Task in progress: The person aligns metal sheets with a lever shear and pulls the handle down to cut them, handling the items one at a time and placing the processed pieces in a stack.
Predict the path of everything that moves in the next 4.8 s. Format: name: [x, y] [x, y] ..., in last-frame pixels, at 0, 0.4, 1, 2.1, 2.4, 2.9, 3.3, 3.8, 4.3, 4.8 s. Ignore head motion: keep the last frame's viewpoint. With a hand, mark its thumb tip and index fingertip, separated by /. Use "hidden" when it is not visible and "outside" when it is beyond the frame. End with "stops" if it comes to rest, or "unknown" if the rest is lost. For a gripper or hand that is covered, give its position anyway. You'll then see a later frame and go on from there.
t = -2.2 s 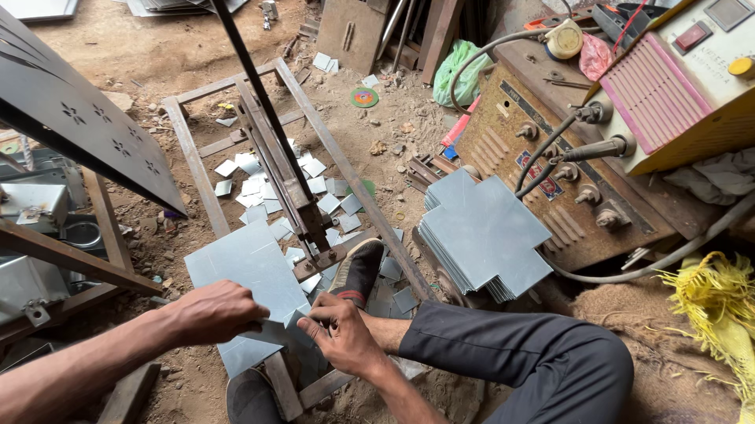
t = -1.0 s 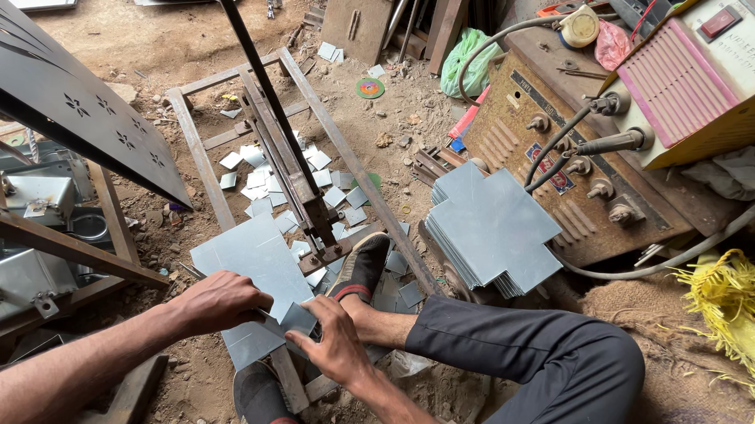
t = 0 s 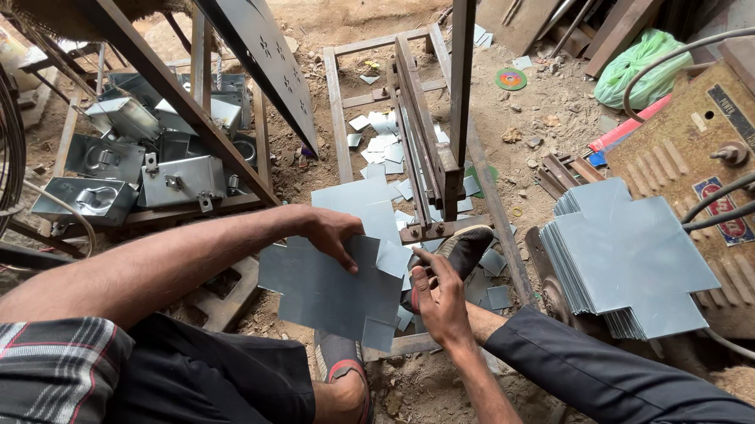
notched metal sheet: [333, 287] [335, 293] [365, 274] [385, 241] [376, 246] [396, 252] [384, 261] [376, 285] [413, 270] [400, 273]
left hand: [352, 273]/[353, 260] [362, 279]/[357, 260] [383, 260]/[368, 245] [389, 238]/[372, 249] [374, 241]/[371, 244] [373, 276]/[385, 255] [370, 235]/[425, 252] [367, 262]/[364, 255] [394, 262]/[400, 260] [390, 257]/[388, 253]
right hand: [417, 269]/[413, 255] [411, 270]/[413, 281] [416, 266]/[427, 263] [488, 255]/[440, 267] [443, 260]/[418, 263] [407, 284]/[402, 281] [389, 298]/[386, 294] [393, 298]/[389, 298] [428, 272]/[429, 281] [433, 271]/[426, 277]

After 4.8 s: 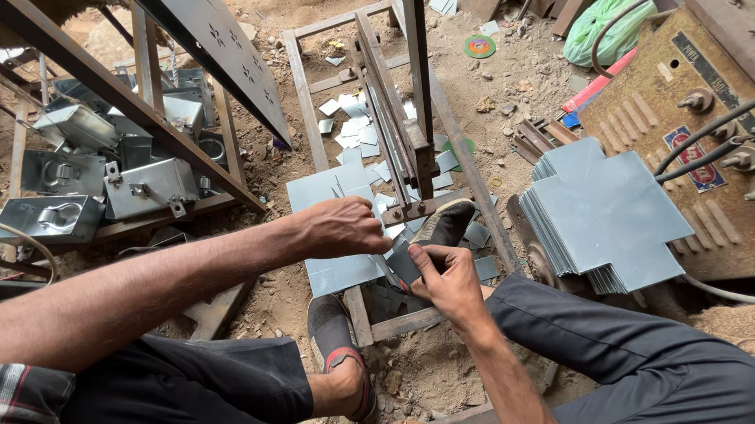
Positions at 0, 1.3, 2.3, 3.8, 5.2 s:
notched metal sheet: [380, 258] [381, 251] [386, 243] [389, 239] [371, 237]
left hand: [369, 243]/[366, 240] [379, 240]/[380, 237] [385, 254]/[369, 235] [386, 257]/[370, 238] [385, 247]/[363, 225]
right hand: [412, 252]/[406, 259] [413, 245]/[414, 246] [413, 238]/[415, 260] [409, 239]/[410, 264] [442, 252]/[447, 250]

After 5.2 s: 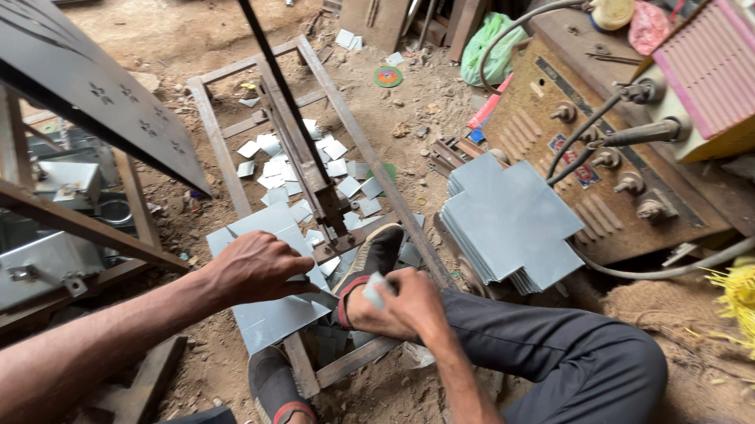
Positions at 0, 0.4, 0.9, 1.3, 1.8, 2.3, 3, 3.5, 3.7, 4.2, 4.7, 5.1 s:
notched metal sheet: [300, 286] [293, 283] [285, 284] [256, 264] [254, 278] [370, 336] [526, 223] [502, 224] [496, 224] [484, 226] [496, 222] [501, 222]
left hand: [314, 295]/[290, 276] [306, 282]/[293, 267] [268, 221]/[258, 231] [232, 210]/[225, 226] [231, 223]/[224, 244] [302, 290]/[297, 296] [447, 235]/[425, 232] [448, 242]/[447, 238] [445, 236]/[438, 234] [440, 235]/[433, 230] [453, 237]/[445, 229] [457, 229]/[447, 228]
right hand: [377, 287]/[384, 283] [390, 258]/[384, 255] [397, 255]/[357, 268] [360, 286]/[328, 290] [322, 317]/[317, 319] [443, 372]/[435, 372] [561, 278]/[552, 278] [538, 286]/[528, 278] [530, 285]/[519, 278] [532, 293]/[492, 315] [503, 288]/[547, 241] [517, 286]/[549, 253]

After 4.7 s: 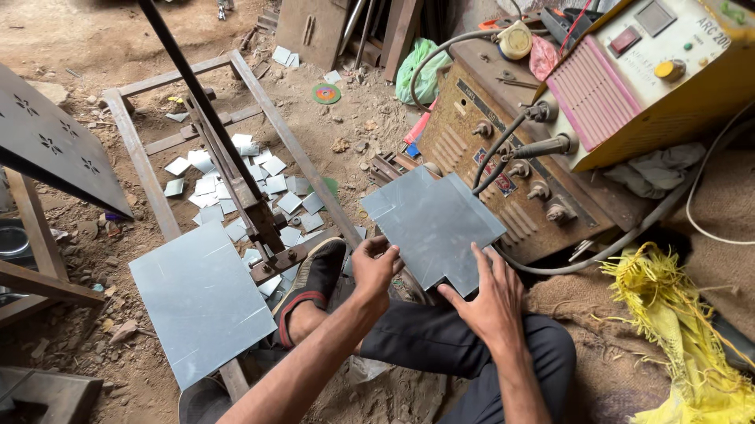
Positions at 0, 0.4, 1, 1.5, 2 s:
notched metal sheet: [434, 227] [439, 227] [415, 203] [276, 313] [249, 325]
left hand: [396, 245]/[388, 238] [399, 237]/[391, 237] [382, 190]/[371, 183] [249, 299]/[268, 297] [221, 331]/[260, 311]
right hand: [443, 290]/[479, 242] [456, 287]/[482, 254] [559, 284]/[527, 250] [356, 278]/[330, 272] [278, 327]/[290, 320]

